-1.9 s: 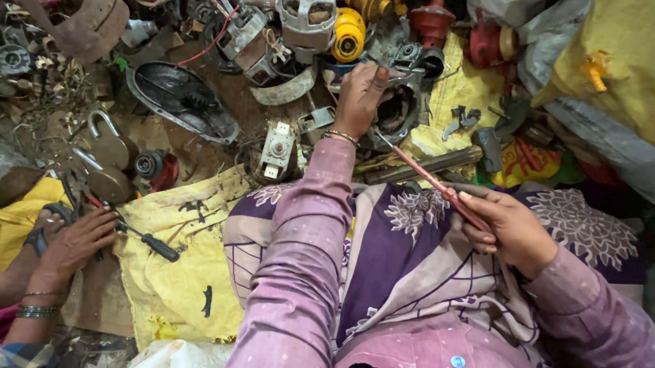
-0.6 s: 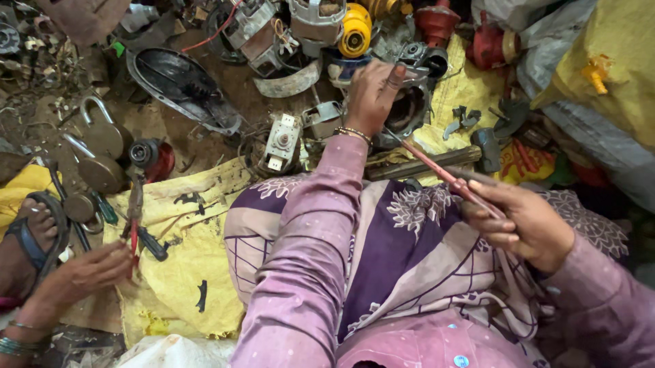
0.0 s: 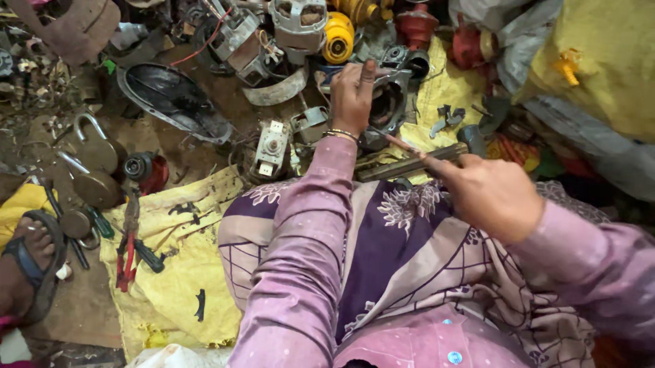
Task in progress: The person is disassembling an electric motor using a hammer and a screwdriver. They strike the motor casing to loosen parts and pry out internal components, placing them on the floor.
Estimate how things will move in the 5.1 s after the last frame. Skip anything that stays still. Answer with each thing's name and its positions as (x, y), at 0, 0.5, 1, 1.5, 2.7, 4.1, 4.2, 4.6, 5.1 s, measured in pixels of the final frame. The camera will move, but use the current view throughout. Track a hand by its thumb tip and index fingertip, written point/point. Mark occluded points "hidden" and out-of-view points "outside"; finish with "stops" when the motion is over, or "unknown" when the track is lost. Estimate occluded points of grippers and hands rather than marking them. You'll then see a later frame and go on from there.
long red-handled screwdriver: (430, 162) (436, 173) (436, 169) (436, 170) (439, 167) (446, 133) stops
right hand: (449, 183)/(428, 154) (441, 187)/(449, 172) (455, 193)/(454, 175) (452, 197)/(460, 177) (472, 183)/(475, 165) (382, 132)/(375, 124) (381, 129)/(381, 117) (378, 130)/(376, 124) (380, 130)/(376, 122)

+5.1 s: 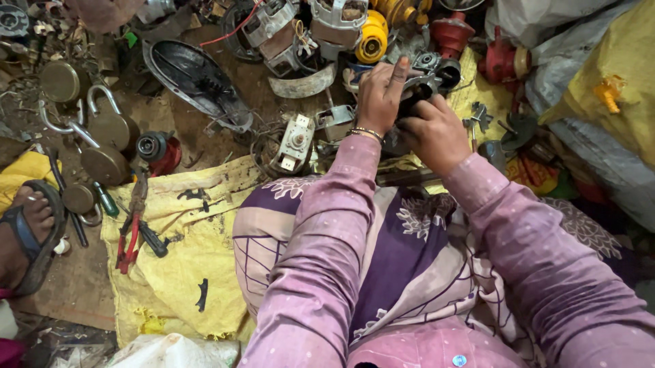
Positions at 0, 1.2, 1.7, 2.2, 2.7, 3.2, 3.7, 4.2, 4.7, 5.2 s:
right hand: (405, 134)/(401, 125) (406, 134)/(405, 123) (404, 133)/(408, 122) (402, 133)/(402, 125) (408, 129)/(407, 120) (406, 133)/(402, 124) (405, 134)/(399, 126) (418, 121)/(412, 120) (401, 135)/(399, 127) (408, 135)/(403, 124)

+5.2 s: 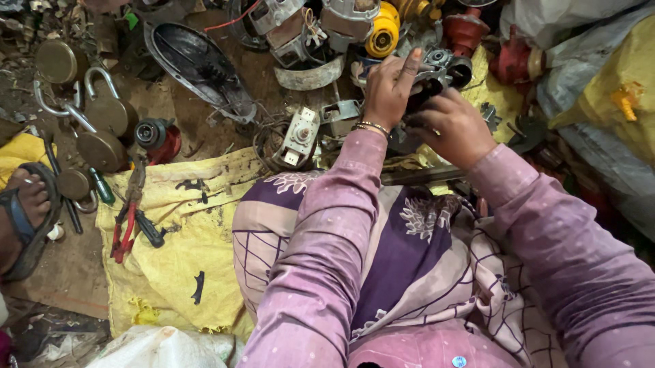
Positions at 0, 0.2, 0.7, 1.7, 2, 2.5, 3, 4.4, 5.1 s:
long red-handled screwdriver: (482, 205) (482, 205) (482, 205) (482, 205) (482, 205) (482, 205) (466, 176) (503, 175) (503, 174)
grey ring-shaped motor casing: (413, 100) (414, 99) (415, 103) (417, 108) (420, 105) (420, 110) (403, 115) (418, 127) (420, 126)
small dark motor part: hidden hidden hidden (444, 131) (483, 167) outside hidden hidden hidden
left hand: (417, 53)/(416, 69) (416, 54)/(418, 69) (415, 54)/(418, 67) (415, 56)/(415, 71) (412, 54)/(414, 65) (410, 57)/(418, 68) (401, 71)/(403, 78) (429, 89)/(427, 94) (432, 85)/(431, 94)
right hand: (418, 131)/(414, 120) (413, 134)/(409, 124) (417, 127)/(422, 116) (437, 141)/(440, 129) (470, 168)/(479, 158) outside (451, 201)/(463, 191) (508, 191)/(489, 177) (508, 188)/(484, 177)

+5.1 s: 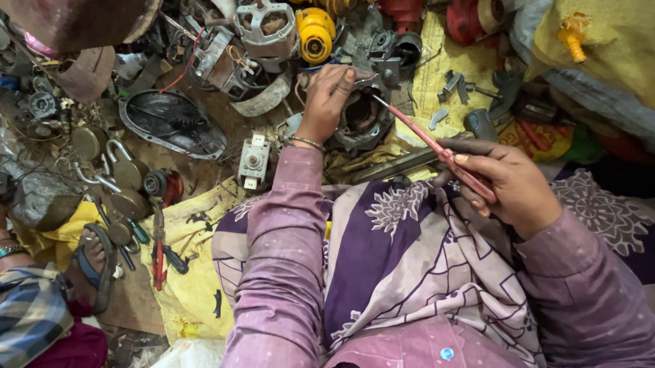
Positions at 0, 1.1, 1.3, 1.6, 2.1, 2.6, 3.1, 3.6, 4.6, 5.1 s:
long red-handled screwdriver: (438, 149) (439, 135) (436, 128) (453, 151) (451, 138) (458, 130) (449, 141) (452, 137) (386, 164) (435, 171)
left hand: (353, 72)/(366, 76) (362, 76)/(365, 72) (360, 72)/(362, 69) (353, 65)/(360, 64) (352, 67)/(356, 65) (350, 70)/(356, 66) (350, 69)/(358, 67) (352, 68)/(359, 66) (337, 58)/(349, 65) (360, 76)/(367, 75)
right hand: (463, 158)/(441, 151) (452, 144)/(438, 129) (455, 147)/(447, 130) (485, 128)/(509, 102) (483, 148)/(491, 116) (486, 150)/(498, 113) (468, 158)/(483, 123) (470, 157)/(472, 138) (389, 190)/(397, 177) (445, 193)/(435, 160)

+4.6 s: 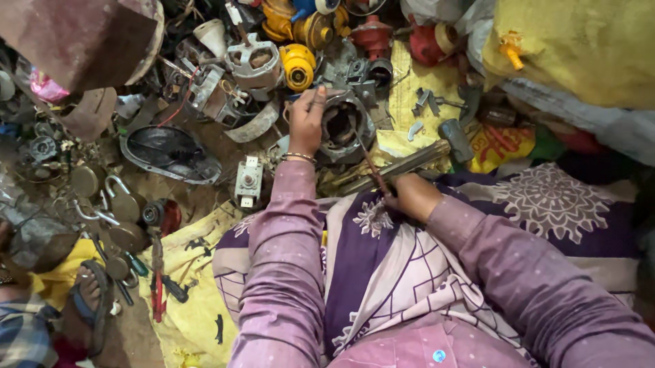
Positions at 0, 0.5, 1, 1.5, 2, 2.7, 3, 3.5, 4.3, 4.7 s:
long red-handled screwdriver: (378, 177) (419, 175) (412, 174) (414, 173) (415, 165) (415, 167) (418, 167) (418, 167) (413, 165) (417, 161)
grey ring-shaped motor casing: (343, 126) (351, 136) (352, 139) (354, 140) (353, 139) (355, 141) stops
left hand: (324, 88)/(336, 93) (345, 101)/(352, 100) (354, 107)/(357, 106) (354, 106)/(356, 105) (356, 105)/(355, 104) (359, 108)/(358, 107) stops
right hand: (383, 201)/(390, 189) (429, 193)/(418, 167) (422, 189)/(412, 167) (419, 189)/(411, 165) (426, 181)/(415, 164) (425, 185)/(416, 163) (427, 184)/(418, 162) (429, 184)/(419, 166) (417, 184)/(418, 156) (430, 181)/(429, 160)

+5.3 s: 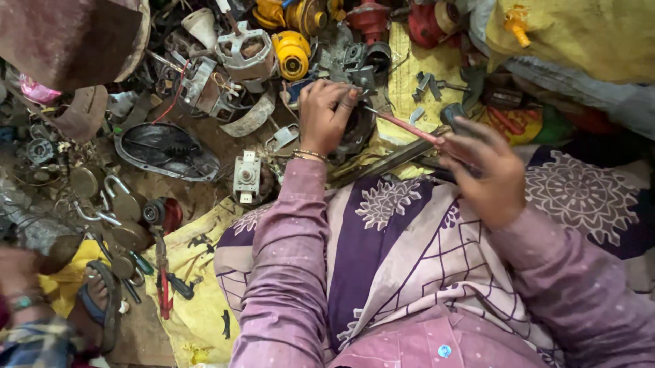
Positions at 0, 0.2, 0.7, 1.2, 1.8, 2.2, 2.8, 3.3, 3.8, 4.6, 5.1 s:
long red-handled screwdriver: (430, 139) (436, 141) (433, 145) (433, 146) (431, 139) (431, 145) (422, 142) (430, 138) (433, 143) (463, 151) (463, 151)
right hand: (449, 166)/(460, 139) (468, 149)/(454, 150) (465, 147)/(454, 147) (458, 157)/(453, 146) (462, 166)/(456, 150) (453, 166)/(459, 155) (453, 162)/(467, 147) (458, 166)/(466, 148) (468, 159)/(471, 138) (406, 140)/(405, 136) (366, 107)/(364, 113)

